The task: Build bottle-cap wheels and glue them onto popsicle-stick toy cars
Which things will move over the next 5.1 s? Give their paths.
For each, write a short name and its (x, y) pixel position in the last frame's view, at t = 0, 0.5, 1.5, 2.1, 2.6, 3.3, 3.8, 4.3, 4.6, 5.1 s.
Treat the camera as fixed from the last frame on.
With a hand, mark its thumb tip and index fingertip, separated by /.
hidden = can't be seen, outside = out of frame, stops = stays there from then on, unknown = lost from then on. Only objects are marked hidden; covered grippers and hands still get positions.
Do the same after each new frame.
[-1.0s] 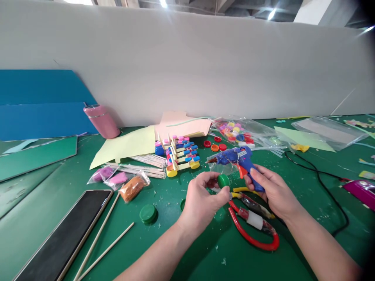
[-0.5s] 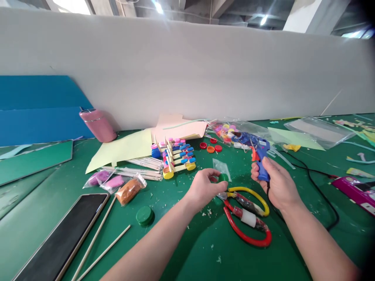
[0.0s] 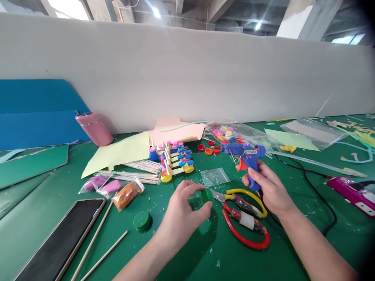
green bottle cap: (207, 196) (170, 199) (173, 203) (174, 204) (175, 205) stops
blue hot glue gun: (246, 154) (223, 174) (222, 191) (220, 193) (220, 191) (221, 192) (222, 191) stops
left hand: (210, 202)/(207, 191) (169, 201)/(173, 195) (170, 207)/(175, 196) (171, 207)/(176, 196) (172, 210)/(179, 197) stops
right hand: (248, 168)/(247, 166) (230, 191)/(225, 183) (230, 210)/(222, 203) (228, 210)/(221, 204) (228, 210)/(221, 204) (229, 209)/(222, 206) (229, 209)/(222, 204) (229, 206)/(222, 203) stops

